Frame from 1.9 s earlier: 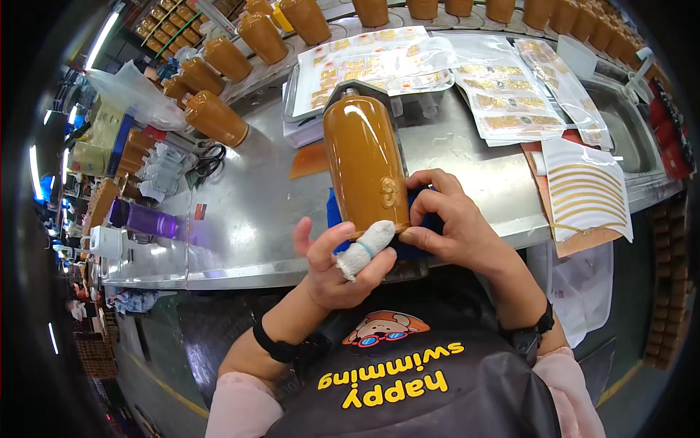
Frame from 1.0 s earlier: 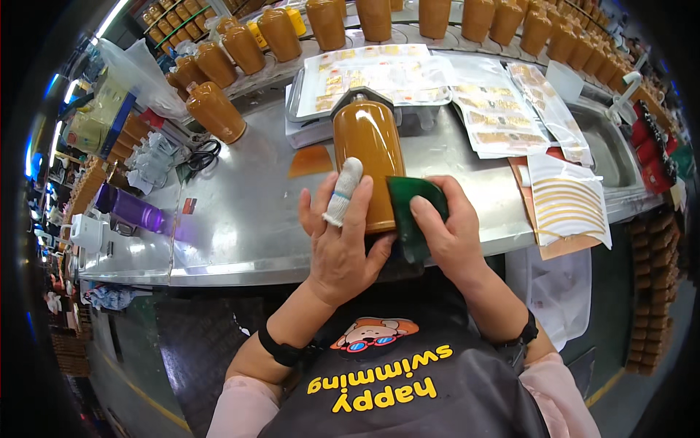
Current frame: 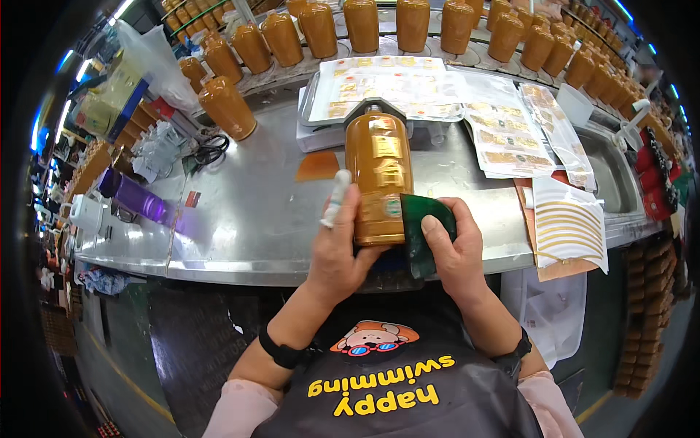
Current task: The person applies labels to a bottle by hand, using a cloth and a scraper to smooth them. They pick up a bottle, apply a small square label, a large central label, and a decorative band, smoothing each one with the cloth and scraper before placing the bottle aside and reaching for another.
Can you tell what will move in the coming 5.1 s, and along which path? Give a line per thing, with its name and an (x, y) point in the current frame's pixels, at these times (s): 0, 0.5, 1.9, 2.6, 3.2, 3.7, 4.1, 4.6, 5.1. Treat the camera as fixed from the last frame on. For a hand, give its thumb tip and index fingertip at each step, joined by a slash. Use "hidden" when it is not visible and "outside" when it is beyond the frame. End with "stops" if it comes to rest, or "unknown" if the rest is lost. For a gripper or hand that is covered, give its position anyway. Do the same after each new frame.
brown ceramic bottle: (380, 175) (377, 179) (354, 198) (377, 193) (386, 181) stops
green scraper: (424, 229) (423, 234) hidden hidden hidden hidden (417, 150) (420, 156) (441, 177)
small square gold label: hidden hidden (576, 186) (526, 98) (394, 164) stops
left hand: (388, 249)/(361, 189) (383, 248)/(346, 191) (352, 265)/(313, 215) (382, 266)/(338, 206) (392, 253)/(353, 186) (384, 171)/(354, 140) (376, 161)/(354, 138) stops
right hand: (428, 218)/(430, 208) (422, 224)/(425, 214) (580, 153)/(576, 156) (527, 112)/(530, 111) (404, 148)/(414, 143) (416, 145)/(410, 121) (402, 185)/(397, 146) (406, 193)/(400, 153) (435, 183)/(430, 137)

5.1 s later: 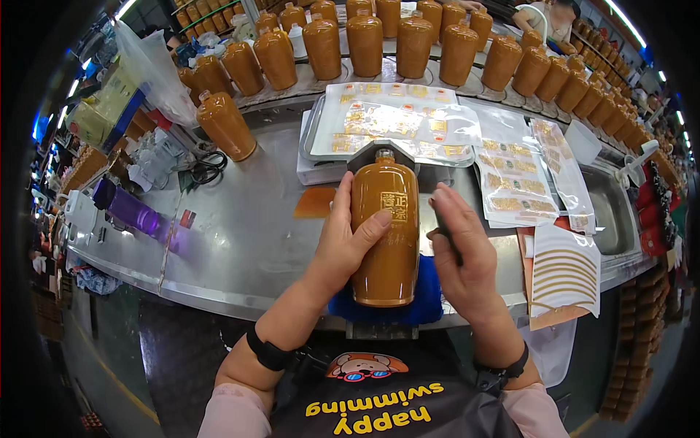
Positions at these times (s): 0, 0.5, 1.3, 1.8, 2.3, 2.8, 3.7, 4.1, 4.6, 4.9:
brown ceramic bottle: (385, 231) (383, 228) (382, 226) (379, 231) (381, 232) (380, 234) (390, 234) (373, 246) (257, 120) (262, 122)
brown ceramic bottle: hidden hidden hidden hidden hidden hidden hidden (345, 37) (345, 37) (373, 38)
green scraper: (444, 235) (420, 281) (417, 279) (415, 284) (422, 226) (400, 234) (411, 209) (505, 236) (442, 56) (452, 40)
left hand: (384, 213)/(355, 179) (386, 214)/(353, 177) (387, 211)/(357, 174) (386, 216)/(353, 178) (381, 224)/(348, 179) (360, 242)/(343, 194) (367, 163)/(377, 166) (346, 158)/(363, 165) (251, 86)/(241, 89) (252, 93)/(241, 92)
right hand: (437, 239)/(437, 194) (426, 270)/(419, 240) (427, 267)/(419, 239) (422, 273)/(417, 245) (427, 209)/(431, 187) (414, 247)/(413, 237) (404, 224)/(409, 206) (503, 227)/(509, 212) (441, 60)/(427, 46) (399, 28)/(398, 18)

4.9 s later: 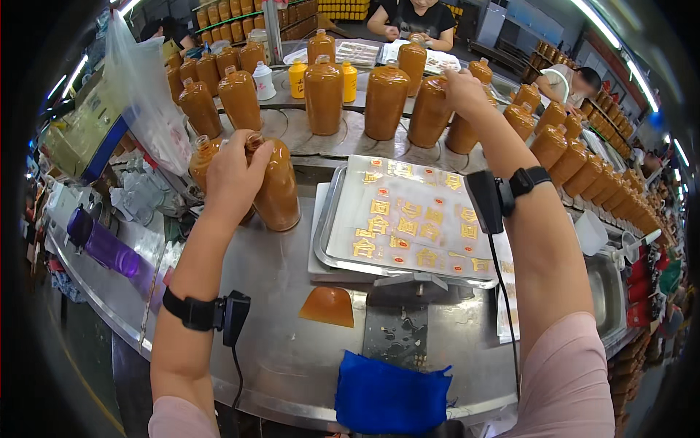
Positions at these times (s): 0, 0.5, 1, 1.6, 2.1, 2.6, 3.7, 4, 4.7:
brown ceramic bottle: (432, 109) (544, 204) outside (417, 432) (415, 420) (417, 369) (402, 359) (403, 359) (394, 355)
green scraper: (520, 137) (557, 115) (470, 343) (471, 351) (460, 357) hidden hidden hidden hidden
large gold character label with red seal: hidden hidden hidden hidden hidden (476, 230) (510, 214) (522, 218) (562, 235)
left hand: (267, 145)/(253, 138) (305, 244)/(292, 189) (405, 366)/(427, 349) (416, 351)/(414, 326) (416, 360)/(397, 312) (396, 414)/(391, 363) (396, 413)/(386, 366) (396, 413)/(387, 367) (386, 412)/(363, 349)
right hand: (446, 90)/(446, 77) (534, 110)/(540, 110) (461, 310)/(443, 297) (457, 318)/(448, 291) (446, 328)/(438, 290) (501, 231)/(484, 211) (520, 226)/(521, 225) (536, 215)/(538, 213) (563, 248)/(566, 248)

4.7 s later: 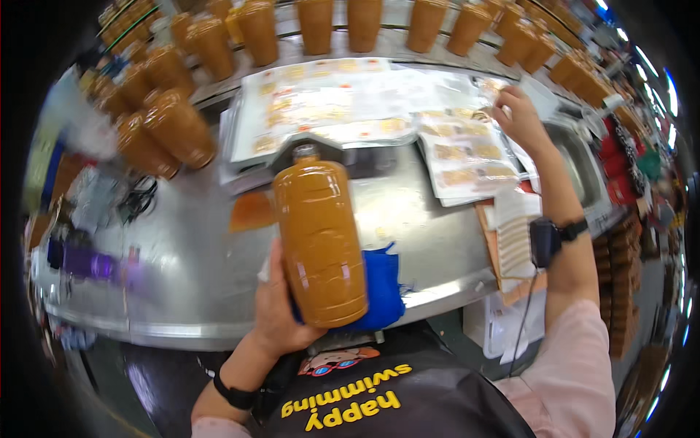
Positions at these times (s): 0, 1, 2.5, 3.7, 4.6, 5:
large gold character label with red seal: (489, 93) (331, 219) (331, 227) (328, 217) stops
left hand: (334, 308)/(278, 237) (341, 249)/(283, 185) (328, 252)/(286, 187) (319, 248)/(283, 189) (323, 250)/(283, 188) (314, 245)/(281, 188)
right hand: (496, 108)/(501, 107) (325, 180)/(342, 167) (315, 177)/(336, 165) (358, 235)/(365, 184) (349, 248)/(362, 181) (347, 251)/(361, 182)

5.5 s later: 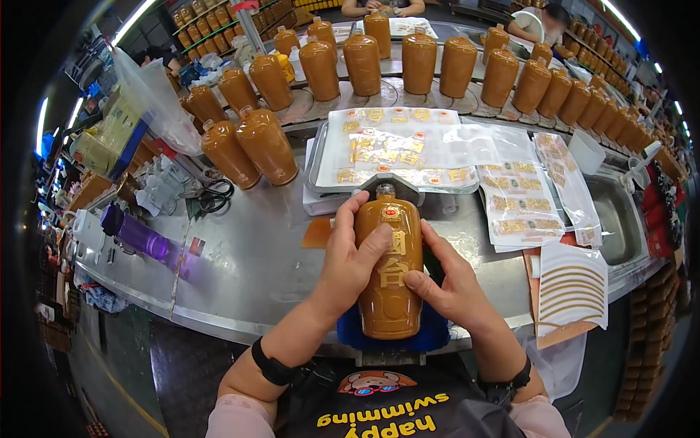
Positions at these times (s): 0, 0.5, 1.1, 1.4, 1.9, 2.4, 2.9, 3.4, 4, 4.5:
green scraper: hidden hidden (435, 261) (415, 205) (425, 237) (434, 267) (434, 268) (436, 274) (433, 274) (435, 253)
left hand: (385, 227)/(368, 198) (379, 224)/(371, 202) (383, 246)/(394, 218) (388, 266)/(399, 238) (394, 280)/(359, 215) (382, 252)/(361, 208) (379, 248)/(362, 208) (382, 267)/(356, 214) (395, 320)/(400, 261) (397, 294)/(400, 241)

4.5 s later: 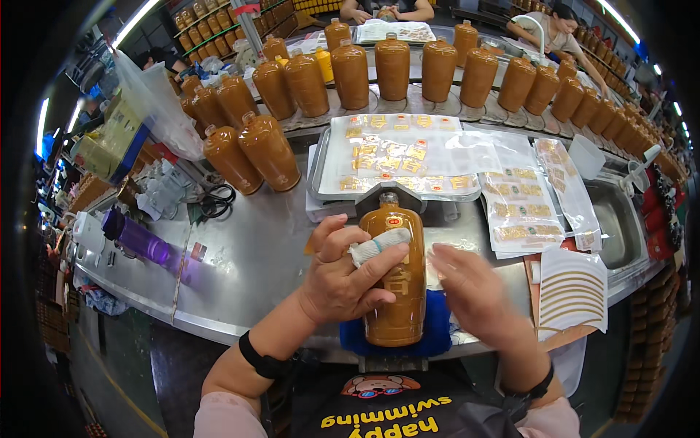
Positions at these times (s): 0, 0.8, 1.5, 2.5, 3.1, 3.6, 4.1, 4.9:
brown ceramic bottle: (393, 274) (391, 275) (390, 275) (390, 275) (387, 270) (386, 270) (378, 285) (388, 274)
green scraper: (436, 260) (438, 225) (384, 256) (414, 353) (391, 307) (437, 276) (532, 142) (518, 150)
large gold character label with red seal: (396, 260) (394, 262) (393, 261) (393, 257) (390, 253) (387, 251) (376, 272) (391, 259)
left hand: (399, 301)/(402, 248) (383, 293)/(389, 257) (359, 281)/(353, 231) (371, 315)/(360, 252) (386, 348)/(369, 302) (383, 334)/(350, 281) (379, 343)/(348, 292) (386, 352)/(354, 285)
right hand: (442, 284)/(431, 254) (435, 212)/(435, 195) (411, 266)/(402, 256) (417, 324)/(412, 313) (404, 313)/(402, 300) (447, 286)/(443, 265) (526, 161)/(521, 155) (523, 137)/(525, 133)

